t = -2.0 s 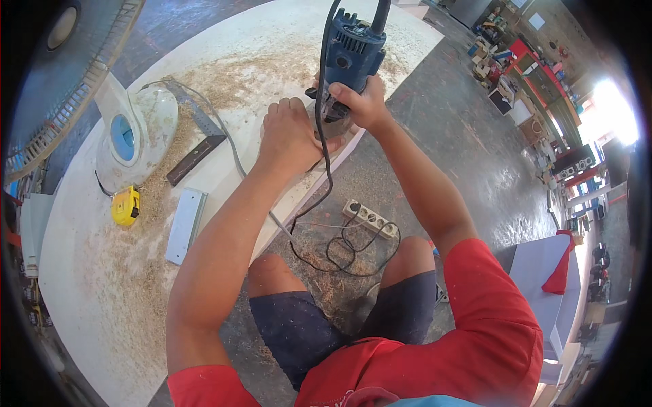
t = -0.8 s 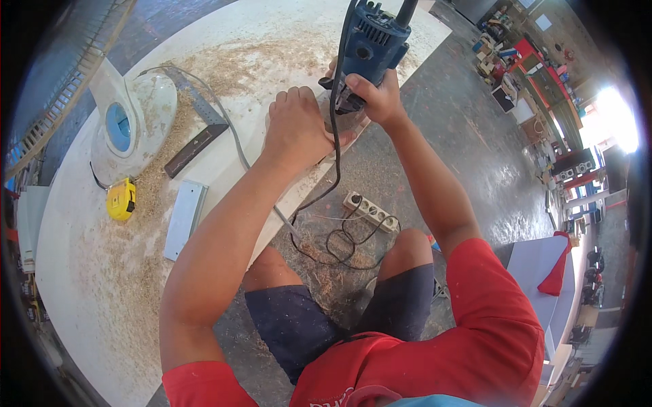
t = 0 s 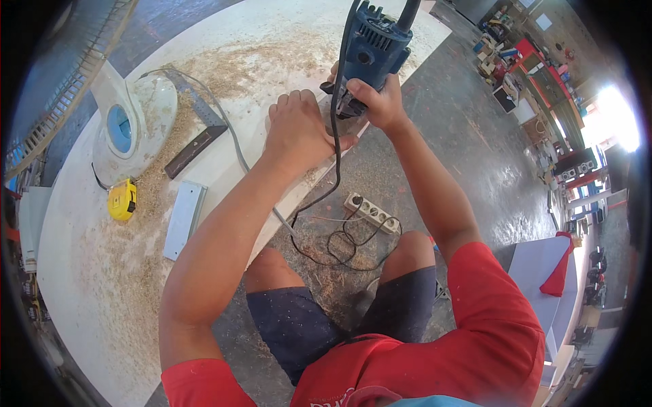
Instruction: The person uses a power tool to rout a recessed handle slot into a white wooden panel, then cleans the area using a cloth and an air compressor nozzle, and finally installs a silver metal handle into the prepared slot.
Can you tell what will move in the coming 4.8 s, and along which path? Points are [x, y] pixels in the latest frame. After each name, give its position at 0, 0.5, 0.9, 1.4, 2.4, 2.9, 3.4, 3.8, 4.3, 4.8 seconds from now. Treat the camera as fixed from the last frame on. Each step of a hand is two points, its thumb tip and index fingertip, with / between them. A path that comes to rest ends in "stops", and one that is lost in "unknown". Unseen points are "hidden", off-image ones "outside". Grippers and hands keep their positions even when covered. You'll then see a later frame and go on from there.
blue electric trim router: [370, 59] [378, 63] [371, 62] [382, 67] [383, 66] [364, 56] [360, 52] [359, 54] [371, 60] [382, 67]
left hand: [349, 138]/[309, 112] [357, 144]/[316, 115] [350, 144]/[314, 111] [360, 148]/[320, 116] [360, 150]/[322, 116] [346, 138]/[309, 108] [343, 135]/[304, 106] [342, 130]/[305, 106] [351, 141]/[315, 111] [359, 147]/[318, 114]
right hand: [350, 84]/[343, 64] [359, 86]/[350, 68] [353, 84]/[346, 65] [362, 91]/[353, 70] [361, 93]/[352, 71] [346, 79]/[340, 62] [342, 76]/[337, 59] [341, 77]/[336, 60] [351, 85]/[347, 62] [363, 88]/[352, 71]

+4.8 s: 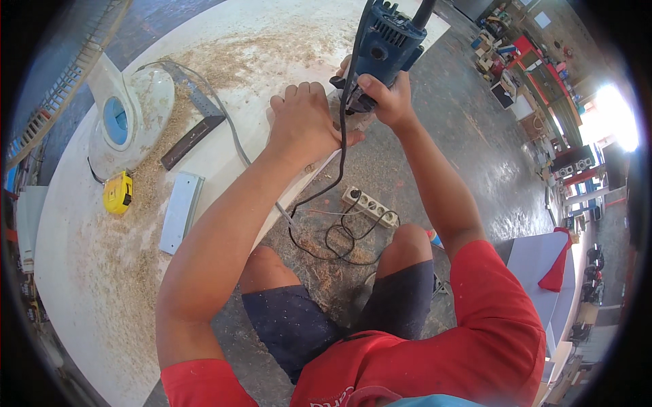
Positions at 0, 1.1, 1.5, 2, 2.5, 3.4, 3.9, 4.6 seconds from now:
blue electric trim router: [382, 57] [360, 47] [365, 49] [373, 53] [379, 57] [377, 60] [371, 61] [411, 28]
left hand: [359, 138]/[317, 105] [342, 125]/[307, 97] [347, 131]/[311, 100] [351, 132]/[314, 101] [357, 138]/[318, 106] [351, 139]/[322, 103] [341, 139]/[319, 104] [298, 66]/[284, 65]
right hand: [362, 78]/[351, 62] [342, 68]/[340, 52] [347, 72]/[343, 54] [353, 76]/[350, 56] [361, 78]/[355, 57] [358, 81]/[354, 60] [351, 86]/[353, 61] [414, 58]/[428, 25]

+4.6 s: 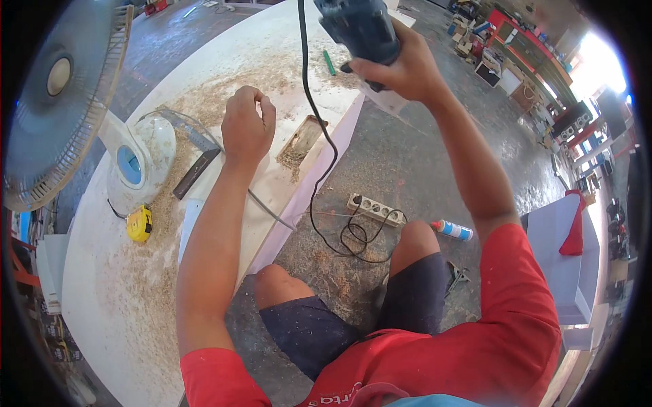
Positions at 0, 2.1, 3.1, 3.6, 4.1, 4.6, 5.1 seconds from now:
blue electric trim router: [364, 36] [434, 201] [438, 193] stops
white table fan: [92, 120] [92, 120] [92, 120] [92, 120] [92, 120] [91, 144] [158, 118]
left hand: [270, 96]/[259, 98] [296, 200]/[300, 146] [277, 191]/[275, 164] [332, 302]/[338, 266] [112, 232]/[108, 225] [99, 195]/[97, 189] [109, 122]/[109, 116]
right hand: [356, 66]/[365, 32] [436, 207]/[434, 192] [426, 201]/[427, 188] outside outside outside outside

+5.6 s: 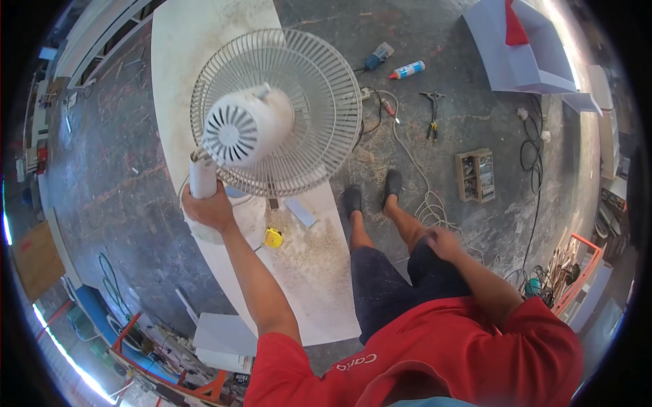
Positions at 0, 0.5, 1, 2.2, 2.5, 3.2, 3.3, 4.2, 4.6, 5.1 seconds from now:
white table fan: [263, 127] [278, 115] [301, 126] [253, 152] [243, 158] [217, 228] [216, 233] [268, 150] [289, 139] [300, 144]
left hand: [216, 180]/[191, 182] [230, 172]/[206, 176] [250, 176]/[226, 178] [219, 209]/[197, 213] [218, 202]/[201, 203] [229, 212]/[212, 210] [230, 215]/[213, 213] [237, 208]/[216, 221] [247, 196]/[219, 203] [257, 194]/[229, 197]
right hand: [429, 239]/[429, 230] [293, 215]/[286, 184] [275, 213]/[267, 181] [320, 212]/[318, 189] [289, 243]/[273, 204] [302, 239]/[289, 198] [306, 243]/[290, 204] [286, 243]/[282, 205] [285, 208]/[284, 189] [293, 189]/[297, 172]

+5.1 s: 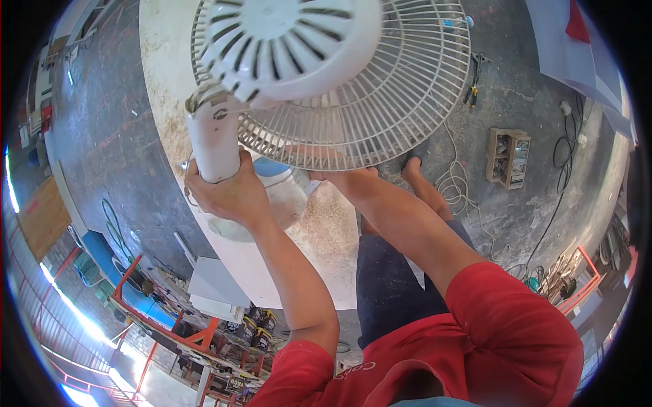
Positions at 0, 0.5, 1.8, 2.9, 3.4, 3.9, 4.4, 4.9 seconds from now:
white table fan: [301, 86] [307, 98] [300, 100] [253, 112] [239, 113] [239, 112] [232, 110] [230, 103]
left hand: [240, 152]/[202, 158] [242, 153]/[202, 158] [237, 151]/[198, 160] [209, 189]/[181, 204] [206, 200]/[178, 218] [205, 204]/[177, 215] [202, 205]/[174, 216] [203, 199]/[174, 212]

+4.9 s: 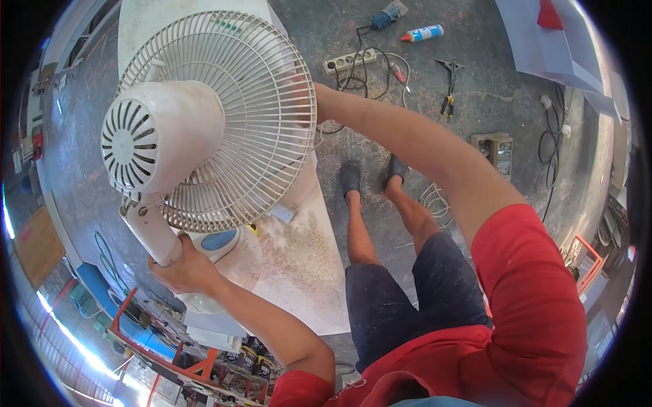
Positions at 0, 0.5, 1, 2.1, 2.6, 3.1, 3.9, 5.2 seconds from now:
white table fan: [199, 142] [201, 140] [205, 137] [115, 180] [119, 193] [118, 209] stops
silver metal recessed handle: [281, 213] [281, 213] [281, 213] [281, 213] [281, 213] [262, 207] [270, 95] [273, 98]
left hand: [181, 236]/[155, 249] [178, 238]/[152, 251] [180, 234]/[151, 248] [141, 208]/[134, 201] [142, 196]/[136, 189] [144, 196]/[138, 189] [225, 174]/[202, 179] [291, 121]/[272, 115]

